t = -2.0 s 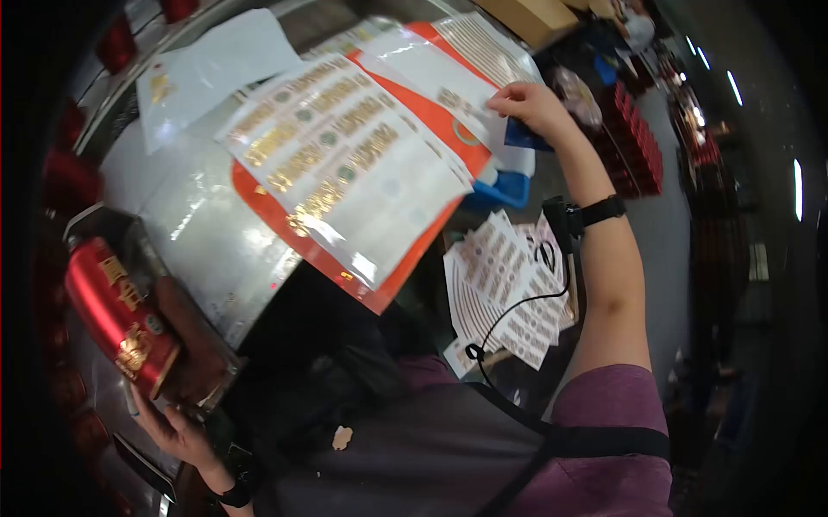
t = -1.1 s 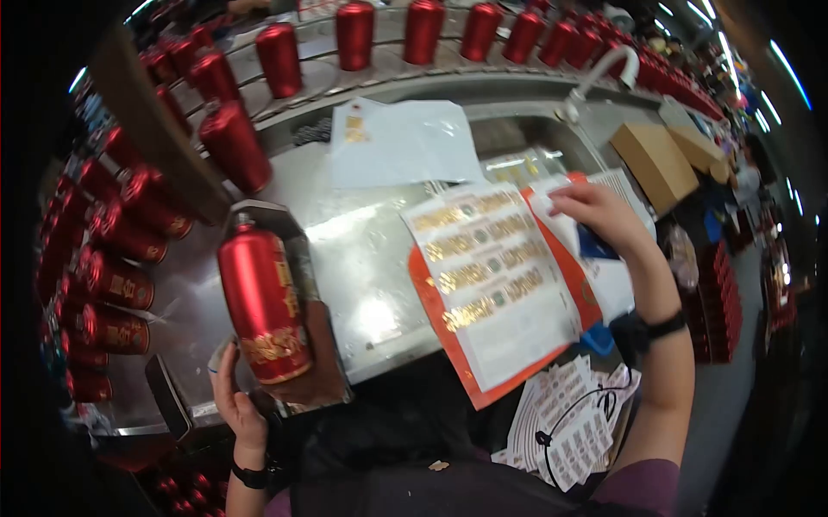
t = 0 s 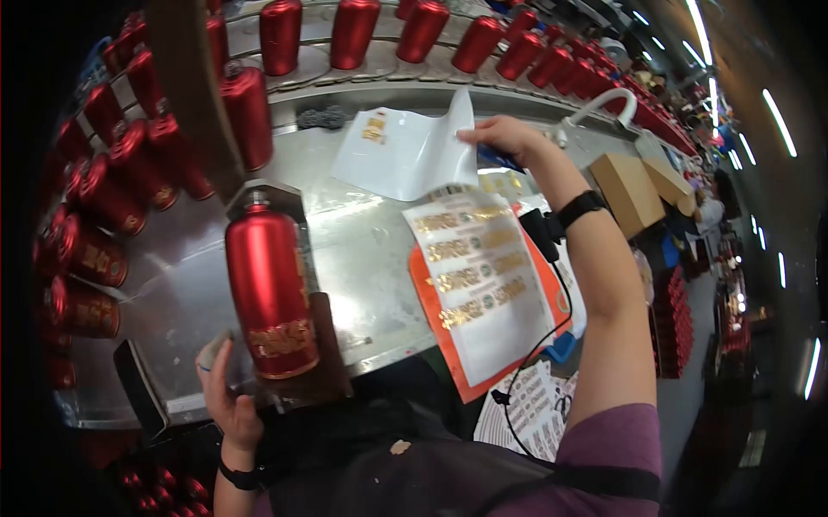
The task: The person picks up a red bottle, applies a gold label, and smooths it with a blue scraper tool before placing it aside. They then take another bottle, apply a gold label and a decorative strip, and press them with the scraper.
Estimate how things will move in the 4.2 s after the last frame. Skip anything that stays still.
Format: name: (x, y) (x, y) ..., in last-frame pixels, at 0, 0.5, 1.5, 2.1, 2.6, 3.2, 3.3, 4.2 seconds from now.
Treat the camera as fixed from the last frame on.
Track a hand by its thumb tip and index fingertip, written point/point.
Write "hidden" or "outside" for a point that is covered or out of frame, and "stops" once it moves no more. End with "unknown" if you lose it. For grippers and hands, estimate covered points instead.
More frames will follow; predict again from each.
blue scraper: (499, 156) (591, 276) (519, 194) (298, 317) (322, 302) (335, 314) (338, 311) (359, 276)
square gold label with lettering: hidden hidden hidden (256, 293) (269, 266) (273, 271) stops
left hand: (246, 400)/(227, 341) (241, 385)/(224, 339) (302, 358)/(232, 274) (303, 365)/(224, 282) (261, 284)/(232, 238) (254, 278)/(239, 231) (239, 270)/(239, 230) (236, 269)/(246, 233)
right hand: (460, 138)/(464, 145) (563, 274)/(567, 254) (488, 175)/(491, 169) (257, 278)/(261, 264) (276, 259)/(286, 219) (272, 274)/(290, 214) (272, 271)/(291, 214) (334, 200)/(314, 216)

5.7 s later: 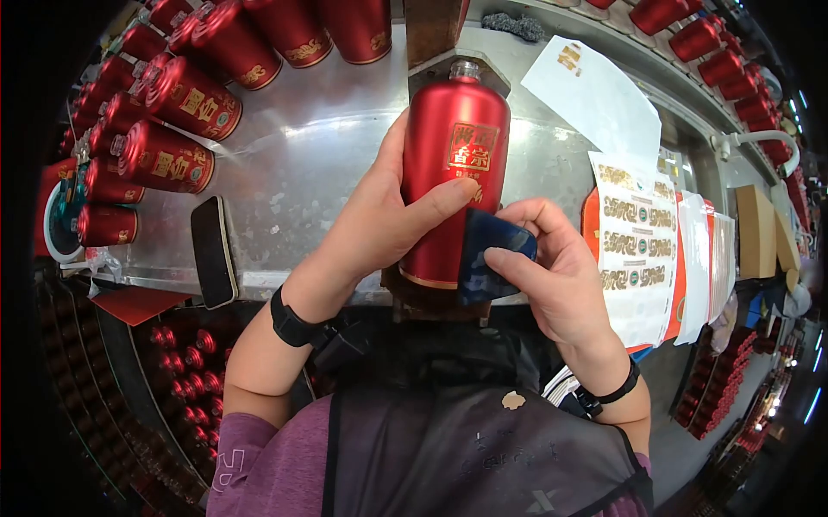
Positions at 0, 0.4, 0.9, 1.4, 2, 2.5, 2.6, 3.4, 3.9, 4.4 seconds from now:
blue scraper: (494, 256) (528, 235) (525, 237) (528, 238) (527, 224) (528, 223) (540, 208) (544, 106) (531, 221) (533, 244)
left hand: (471, 185)/(440, 110) (453, 166)/(435, 108) (465, 180)/(436, 107) (465, 176)/(435, 109) (462, 146)/(442, 107) (473, 183)/(433, 108) (474, 187)/(432, 105) (468, 212)/(409, 111) (471, 125)/(435, 97) (438, 138)/(425, 104)
right hand: (493, 255)/(497, 214) (529, 222)/(526, 190) (477, 189)/(501, 131) (486, 186)/(501, 129) (482, 160)/(495, 123) (487, 157)/(495, 126) (516, 142)/(515, 115) (550, 105)/(543, 77) (494, 159)/(504, 132) (497, 175)/(499, 133)

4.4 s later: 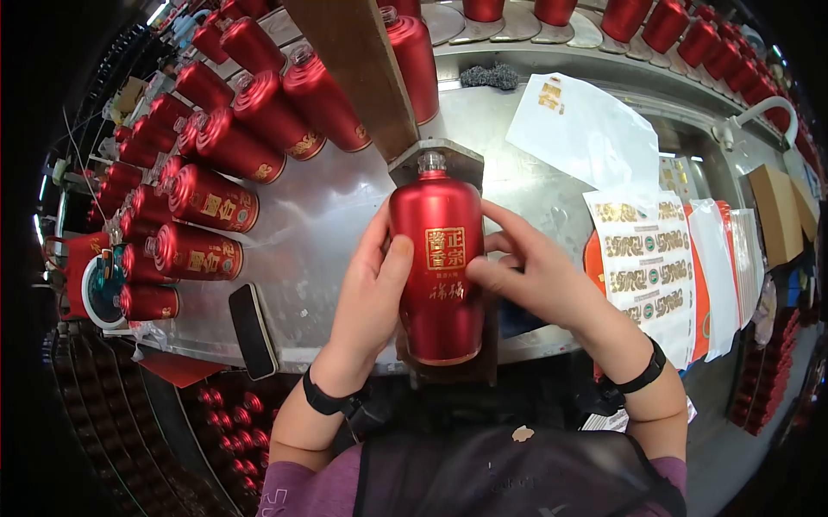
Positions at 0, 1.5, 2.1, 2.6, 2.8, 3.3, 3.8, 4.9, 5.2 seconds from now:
red bottle: (439, 266) (419, 277) (406, 284) (412, 280) (410, 281) (392, 288) (421, 271) (436, 269) (439, 268)
blue scraper: (517, 314) (517, 293) (508, 304) (502, 300) (493, 295) (486, 355) (493, 289) (519, 320) (541, 267)
square gold label with lettering: (445, 261) (436, 267) (424, 270) (441, 259) (436, 259) (424, 299) (443, 256) stops
left hand: (412, 238)/(405, 197) (411, 255)/(422, 218) (411, 282)/(398, 215) (402, 288)/(378, 222) (400, 290)/(377, 226) (393, 309)/(368, 241) (453, 286)/(370, 200) (414, 246)/(410, 192) (396, 254)/(417, 212)
right hand: (468, 263)/(478, 210) (481, 249)/(482, 225) (467, 258)/(478, 238) (465, 254)/(472, 239) (455, 251)/(464, 233) (451, 306)/(461, 294) (455, 236)/(454, 212) (465, 266)/(477, 207) (553, 236)/(533, 222)

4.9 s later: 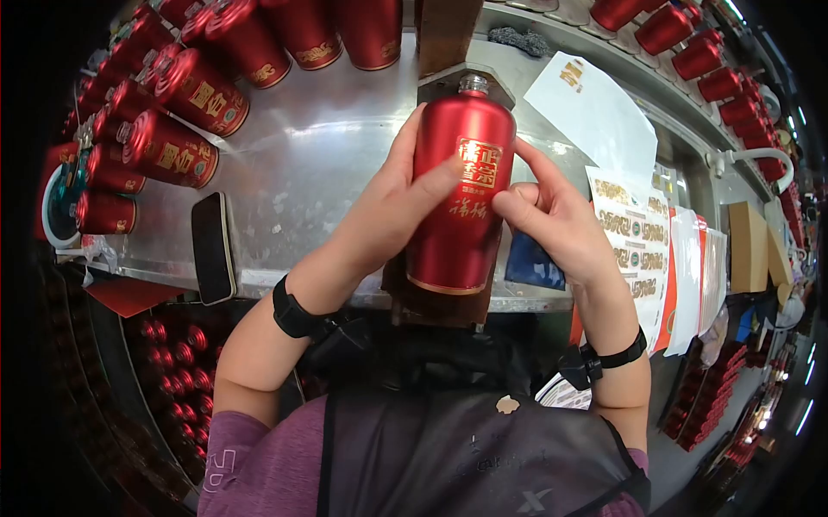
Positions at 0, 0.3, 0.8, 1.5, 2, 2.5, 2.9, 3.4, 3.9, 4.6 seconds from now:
red bottle: (459, 191) (461, 191) (460, 190) (456, 192) (463, 185) (462, 189) (461, 187) (422, 284) (332, 449) (221, 468)
blue scraper: (533, 261) (558, 215) (496, 267) (491, 266) (567, 77) (567, 103) (565, 125) (583, 186) (369, 395) (438, 365)
square gold label with lettering: (475, 177) (468, 178) (472, 178) (475, 177) (475, 184) (469, 193) (469, 185) (439, 291) (339, 451) hidden
left hand: (457, 155)/(444, 111) (428, 162)/(445, 133) (458, 197)/(446, 142) (457, 200)/(440, 131) (469, 232)/(437, 123) (460, 241)/(425, 134) (473, 76)/(487, 101) (383, 113)/(430, 137) (217, 427)/(253, 406) (206, 474)/(206, 477)
right hand: (497, 192)/(505, 143) (578, 188)/(556, 172) (489, 272)/(500, 228) (485, 272)/(497, 234) (546, 96)/(543, 69) (508, 149)/(486, 113) (573, 139)/(558, 110) (565, 302)/(526, 290) (386, 380)/(296, 381) (444, 369)/(423, 355)

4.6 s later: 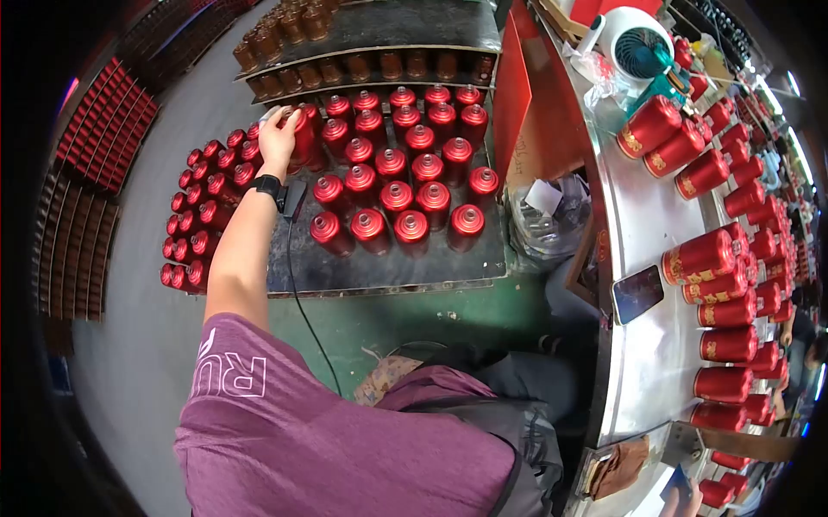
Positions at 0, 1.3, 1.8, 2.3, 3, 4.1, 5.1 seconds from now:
red bottle: hidden (720, 512) (731, 484) outside (653, 482) (662, 481) (660, 475)
blue scraper: (674, 486) outside (719, 494) (694, 507) outside (661, 506) outside
left hand: (297, 113)/(288, 109) (682, 227)/(706, 194) (713, 430)/(747, 402) outside (673, 476)/(668, 468) (653, 493)/(686, 450) (654, 485)/(680, 450)
right hand: (675, 488)/(689, 480) (731, 507)/(716, 513) (740, 479)/(740, 496) outside/(686, 511) (668, 500)/(673, 489) (680, 491)/(679, 493) outside

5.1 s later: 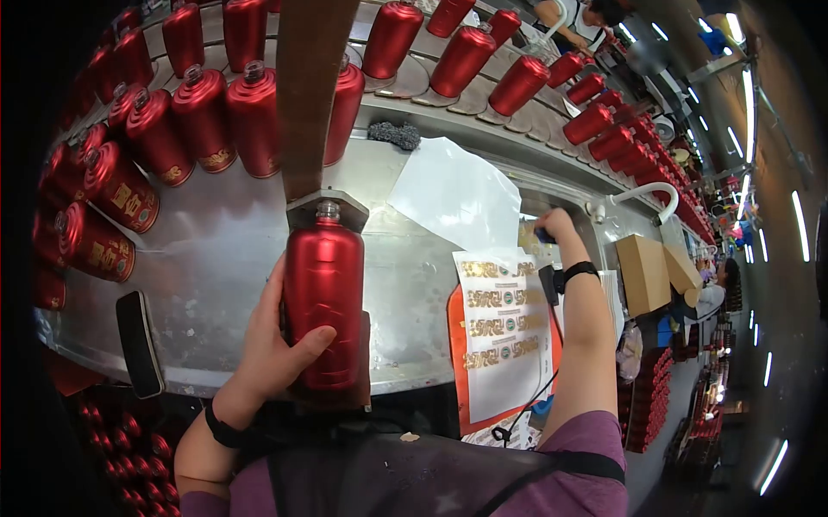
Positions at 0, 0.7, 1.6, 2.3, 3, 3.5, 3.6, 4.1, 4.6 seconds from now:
red bottle: (325, 304) (315, 303) (309, 297) (305, 292) (307, 284) (305, 277) stops
blue scraper: (543, 234) (453, 320) (378, 304) (373, 294) (384, 323) (371, 322) (370, 316) stops
long gold label with large characters: hidden (362, 300) (315, 295) (312, 289) (318, 282) (314, 276) stops
left hand: (332, 331)/(294, 251) (325, 346)/(276, 256) (320, 321)/(272, 246) (314, 312)/(274, 241) (303, 259)/(284, 218) (304, 247)/(286, 214) (302, 248)/(283, 213) (302, 252)/(281, 213) (298, 247)/(280, 213)
right hand: (531, 228)/(538, 226) (397, 271)/(386, 259) (320, 264)/(323, 252) (315, 255)/(320, 247) (327, 275)/(349, 218) (316, 280)/(343, 215) (315, 269)/(343, 211) (317, 260)/(339, 215) (315, 261)/(337, 213)

